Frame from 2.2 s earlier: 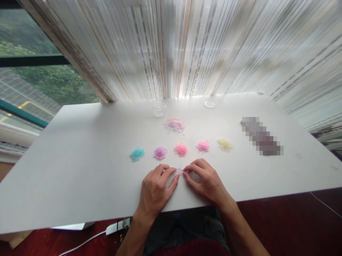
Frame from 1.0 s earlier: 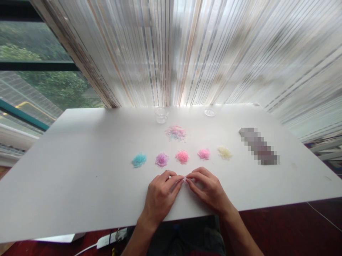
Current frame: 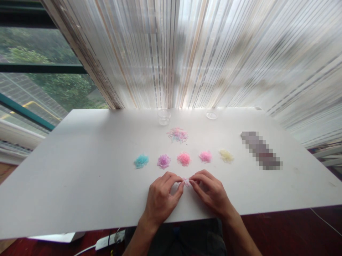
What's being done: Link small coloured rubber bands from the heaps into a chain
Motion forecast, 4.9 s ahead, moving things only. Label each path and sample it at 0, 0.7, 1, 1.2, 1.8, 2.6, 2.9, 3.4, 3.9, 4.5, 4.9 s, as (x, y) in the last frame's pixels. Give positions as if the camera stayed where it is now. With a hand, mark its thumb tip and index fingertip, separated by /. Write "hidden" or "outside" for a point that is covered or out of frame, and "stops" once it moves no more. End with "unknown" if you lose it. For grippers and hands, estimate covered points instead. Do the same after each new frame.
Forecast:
left hand: (182, 182)/(183, 183) (143, 168)/(144, 168) (132, 166)/(133, 166) (133, 164)/(133, 165) (136, 167)/(137, 167) (181, 183)/(183, 184) (180, 183)/(183, 183) (180, 182)/(182, 182) (180, 183)/(182, 182) (182, 184)/(185, 178) (179, 182)/(181, 181)

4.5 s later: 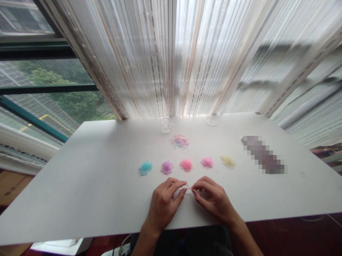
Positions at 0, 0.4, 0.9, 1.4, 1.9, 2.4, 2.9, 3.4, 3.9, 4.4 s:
left hand: (184, 189)/(187, 184) (181, 187)/(183, 186) (162, 171)/(163, 172) (162, 172)/(163, 169) (180, 190)/(182, 188) (177, 190)/(179, 191) (184, 190)/(186, 191) (183, 190)/(185, 189) (185, 191)/(186, 188) (166, 177)/(167, 176)

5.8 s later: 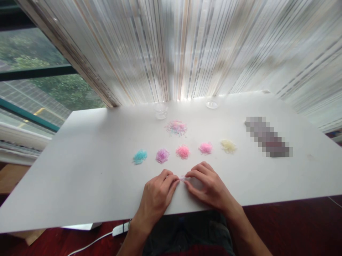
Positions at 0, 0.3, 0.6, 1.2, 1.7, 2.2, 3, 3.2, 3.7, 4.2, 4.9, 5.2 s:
left hand: (176, 180)/(178, 181) (175, 180)/(177, 180) (174, 180)/(176, 181) (179, 178)/(181, 178) (183, 180)/(184, 179) (180, 178)/(182, 178) (154, 159)/(156, 159) (155, 157)/(157, 157) (136, 155)/(135, 155) (186, 152)/(188, 151) (158, 153)/(159, 154) (157, 154)/(159, 155)
right hand: (187, 180)/(185, 178) (187, 182)/(185, 179) (187, 181)/(185, 179) (189, 178)/(186, 178) (191, 178)/(187, 177) (193, 177)/(189, 177) (192, 177)/(188, 177) (192, 176)/(188, 177) (192, 177)/(188, 178) (196, 170)/(194, 173) stops

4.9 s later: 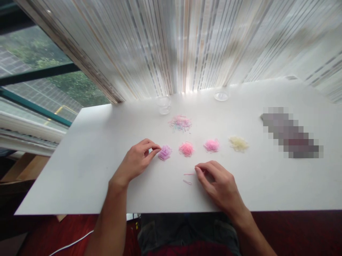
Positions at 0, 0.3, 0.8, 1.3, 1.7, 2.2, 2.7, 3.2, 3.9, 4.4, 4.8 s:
small bunch of pink rubber bands: (189, 174) (189, 174) (189, 174) (188, 173) (188, 172) (187, 174) (188, 173) (187, 174) (191, 165) (184, 146) hidden
left hand: (159, 150)/(161, 152) (158, 151)/(160, 152) (160, 156)/(164, 153) (183, 174)/(186, 174) (181, 173)/(184, 173) (183, 176)/(187, 176) (184, 177)/(188, 174) (182, 175)/(185, 176) (186, 165)/(190, 166) (180, 146)/(182, 146) (184, 149)/(184, 149)
right hand: (199, 169)/(196, 171) (198, 169)/(195, 171) (198, 170)/(194, 171) (195, 173)/(193, 175) (193, 174)/(190, 172) (192, 176)/(187, 174) (193, 175)/(190, 175) (194, 176)/(190, 175) (200, 169)/(198, 167) (201, 167)/(198, 162) (201, 167)/(197, 162)

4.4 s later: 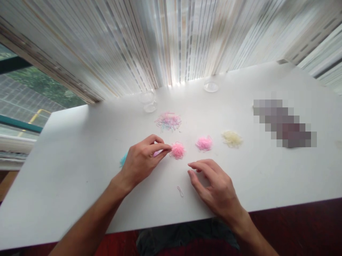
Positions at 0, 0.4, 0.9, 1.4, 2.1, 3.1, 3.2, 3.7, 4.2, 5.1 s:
purple rubber band: (180, 191) (180, 191) (180, 191) (181, 192) (179, 178) (179, 176) (179, 177) (179, 178) (180, 175) (177, 176)
left hand: (168, 150)/(171, 149) (172, 152)/(173, 152) (169, 170)/(171, 165) (175, 189)/(177, 189) (174, 182)/(177, 181) (172, 182)/(175, 179) stops
right hand: (193, 171)/(189, 166) (192, 172)/(188, 166) (192, 171)/(187, 167) (189, 173)/(185, 171) (185, 180)/(181, 179) stops

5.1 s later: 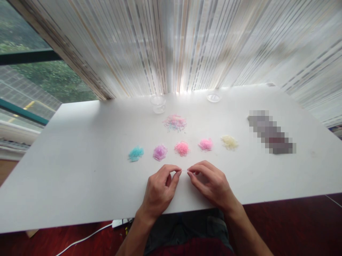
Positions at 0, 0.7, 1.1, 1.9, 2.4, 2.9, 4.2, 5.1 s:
purple rubber band: (182, 170) (158, 153) hidden hidden hidden hidden hidden hidden
left hand: (178, 173)/(180, 172) (155, 154)/(157, 153) (158, 165)/(161, 160) (167, 138)/(170, 130) (179, 129)/(180, 114) (178, 125)/(180, 121) (175, 122)/(174, 118) (169, 125)/(167, 121)
right hand: (191, 172)/(188, 173) (192, 172)/(188, 174) (192, 171)/(188, 173) (203, 152)/(197, 153) (210, 115)/(206, 119) (208, 122)/(205, 125) (207, 124)/(204, 127) (207, 124)/(204, 128)

